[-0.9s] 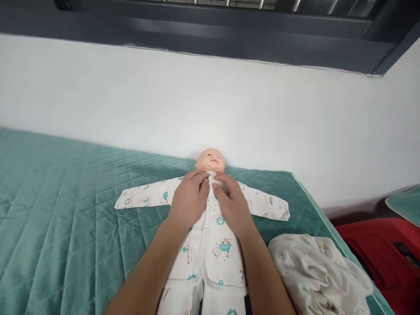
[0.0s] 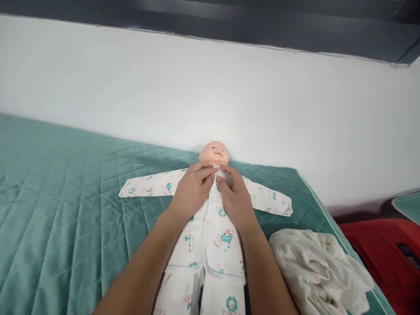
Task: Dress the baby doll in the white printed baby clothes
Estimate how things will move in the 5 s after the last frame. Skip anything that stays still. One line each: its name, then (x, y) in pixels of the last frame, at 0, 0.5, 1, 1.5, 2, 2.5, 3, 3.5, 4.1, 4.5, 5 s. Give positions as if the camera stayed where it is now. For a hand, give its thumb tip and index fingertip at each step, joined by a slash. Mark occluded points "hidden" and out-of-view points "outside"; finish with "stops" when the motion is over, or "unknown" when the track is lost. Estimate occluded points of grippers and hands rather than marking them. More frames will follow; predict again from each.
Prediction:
white baby shirt with teal print: (209, 226) (209, 226) (209, 226) (208, 225) (205, 224) (205, 225) (204, 225) (206, 229) (202, 234) (202, 234) (219, 230)
left hand: (211, 175)/(221, 172) (213, 176)/(223, 179) (212, 174)/(218, 174) (212, 172)/(220, 172) (216, 184)/(214, 193) (210, 195)/(213, 195) (215, 198)/(216, 193) (209, 228)/(206, 224) (203, 225)/(203, 223) (208, 224)/(201, 221) (195, 193)/(185, 197)
right hand: (220, 177)/(219, 168) (221, 182)/(212, 167) (220, 181)/(214, 170) (220, 180)/(216, 171) (221, 184)/(210, 181) (214, 183)/(214, 196) (217, 181)/(217, 195) (227, 175)/(220, 188) (207, 204)/(212, 232) (206, 206)/(209, 232) unknown

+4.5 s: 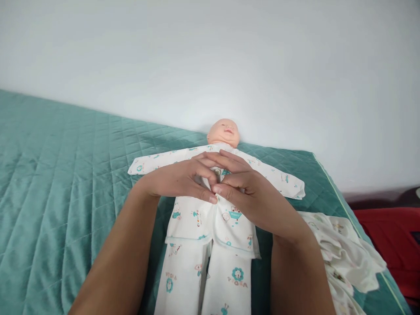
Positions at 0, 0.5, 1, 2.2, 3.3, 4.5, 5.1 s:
white baby shirt with teal print: (214, 210) (231, 208) (240, 202) (251, 195) (174, 192) (174, 189) (179, 190)
baby doll with white cloth body: (217, 187) (217, 187) (217, 187) (217, 187) (217, 187) (225, 190) (232, 193)
left hand: (219, 201)/(212, 199) (206, 169)/(195, 174) (207, 157)/(204, 152) (174, 149)/(176, 146) (173, 149)/(175, 151) (164, 155)/(174, 149) (159, 165)/(170, 158)

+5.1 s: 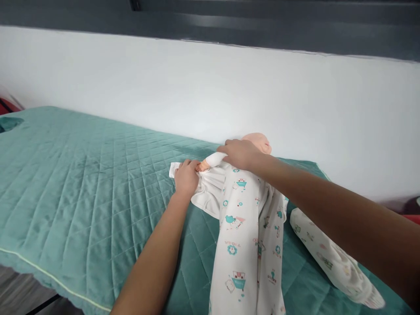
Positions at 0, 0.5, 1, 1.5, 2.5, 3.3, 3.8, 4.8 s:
white baby shirt with teal print: (209, 189) (206, 190) (204, 190) (276, 199) (264, 198) (264, 197) (272, 191) (272, 191)
white baby pants with teal print: (249, 238) (249, 238) (249, 238) (249, 238) (249, 238) (249, 238) (231, 219) (233, 228)
baby doll with white cloth body: (252, 192) (246, 192) (241, 186) (240, 181) (221, 177) (215, 175) (229, 173) (229, 173)
left hand: (193, 169)/(200, 164) (194, 165)/(196, 161) (202, 167)/(204, 155) (273, 177)/(271, 176) (265, 175)/(266, 171) (263, 172)/(263, 166) (219, 162)/(216, 156) (235, 168)/(240, 169)
right hand: (225, 158)/(222, 156) (216, 163)/(213, 162) (272, 175)/(265, 166) (286, 179)/(278, 167) (287, 180)/(281, 170) (296, 178)/(290, 170) (255, 176)/(251, 169) (244, 176)/(249, 162)

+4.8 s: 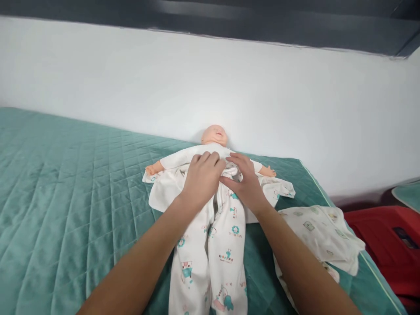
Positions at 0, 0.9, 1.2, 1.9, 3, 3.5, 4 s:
white baby pants with teal print: (210, 236) (208, 244) (208, 244) (210, 251) (209, 257) (204, 301) outside
left hand: (212, 168)/(218, 170) (179, 197)/(179, 196) (179, 199)/(184, 188) (176, 230)/(180, 227) outside/(198, 258) outside unknown
right hand: (222, 177)/(227, 162) (226, 191)/(248, 201) (230, 223)/(233, 212) (236, 222)/(239, 229) outside/(224, 300) outside unknown

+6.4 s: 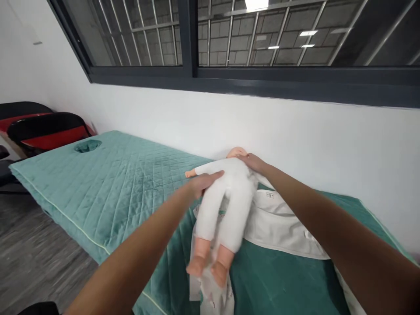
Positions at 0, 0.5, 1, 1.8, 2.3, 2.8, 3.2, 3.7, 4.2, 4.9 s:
white baby shirt with teal print: (279, 223) (279, 223) (265, 212) (315, 247) hidden outside (312, 314) (307, 264) (277, 248) (297, 234)
white baby pants with teal print: (211, 284) (211, 284) (206, 256) hidden hidden hidden outside outside (292, 305) (321, 305)
baby doll with white cloth body: (230, 188) (179, 174) stops

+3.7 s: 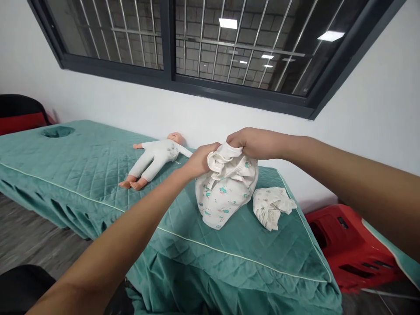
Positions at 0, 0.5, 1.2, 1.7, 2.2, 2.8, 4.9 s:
white baby shirt with teal print: (233, 182) (221, 180) (230, 171) (215, 194) (208, 200) (226, 206) hidden
white baby pants with teal print: (220, 191) (214, 175) (224, 174) (210, 192) (206, 197) (225, 202) hidden
left hand: (221, 159)/(222, 153) (210, 150)/(213, 155) (218, 197)/(214, 197) (208, 186)/(205, 179) (217, 175)/(221, 183) (226, 195)/(220, 179) unknown
right hand: (246, 154)/(232, 158) (226, 178)/(227, 180) (238, 157)/(226, 156) (237, 201)/(234, 199) (211, 195)/(219, 171) (226, 177)/(227, 176) (271, 285)/(268, 294)

